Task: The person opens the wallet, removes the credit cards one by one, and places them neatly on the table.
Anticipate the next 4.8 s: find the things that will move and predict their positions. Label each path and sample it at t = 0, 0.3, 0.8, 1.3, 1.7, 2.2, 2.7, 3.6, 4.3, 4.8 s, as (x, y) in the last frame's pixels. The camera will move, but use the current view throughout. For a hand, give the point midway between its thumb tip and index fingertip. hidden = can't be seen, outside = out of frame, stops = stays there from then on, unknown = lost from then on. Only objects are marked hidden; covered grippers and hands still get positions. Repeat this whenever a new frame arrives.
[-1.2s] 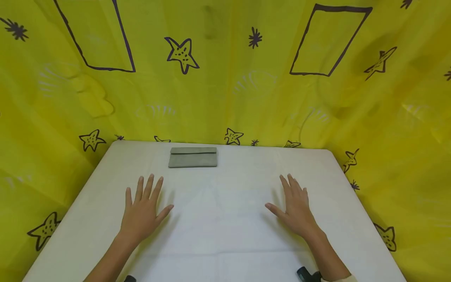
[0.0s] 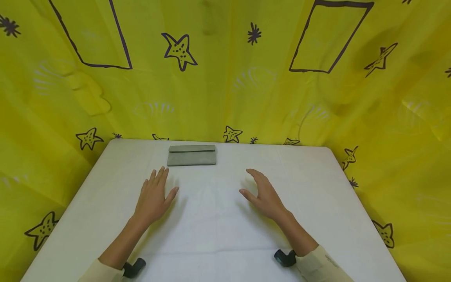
left hand: (173, 179) (173, 177) (172, 174) (174, 168) (173, 163) (171, 160) (170, 156) (171, 153) stops
right hand: (247, 181) (243, 179) (233, 174) (225, 170) (221, 168) (217, 165) (213, 162) (210, 153) (207, 149) (208, 146)

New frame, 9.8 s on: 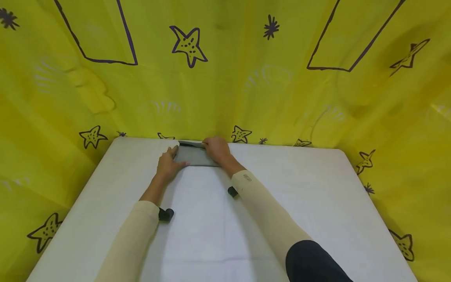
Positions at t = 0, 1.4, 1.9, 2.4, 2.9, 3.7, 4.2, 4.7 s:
grey folding wallet: (198, 154) (199, 154) (199, 154) (199, 155) (199, 155) (200, 164) stops
left hand: (185, 153) (182, 150) (179, 146) (175, 146) (176, 151) (191, 171) stops
right hand: (204, 145) (209, 146) (210, 143) (214, 140) (213, 141) (211, 147) (214, 153) (214, 154)

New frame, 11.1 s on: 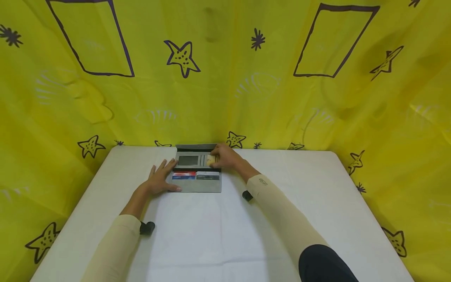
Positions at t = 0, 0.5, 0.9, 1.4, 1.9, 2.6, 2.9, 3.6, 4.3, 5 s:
gold credit card: (212, 160) (214, 160) (215, 160) (217, 160) (224, 158) (232, 158) (232, 159) (231, 158) (231, 158) (235, 156)
right hand: (213, 161) (218, 160) (222, 160) (225, 160) (233, 158) (241, 159) (241, 159) (239, 158) (239, 155) (218, 159)

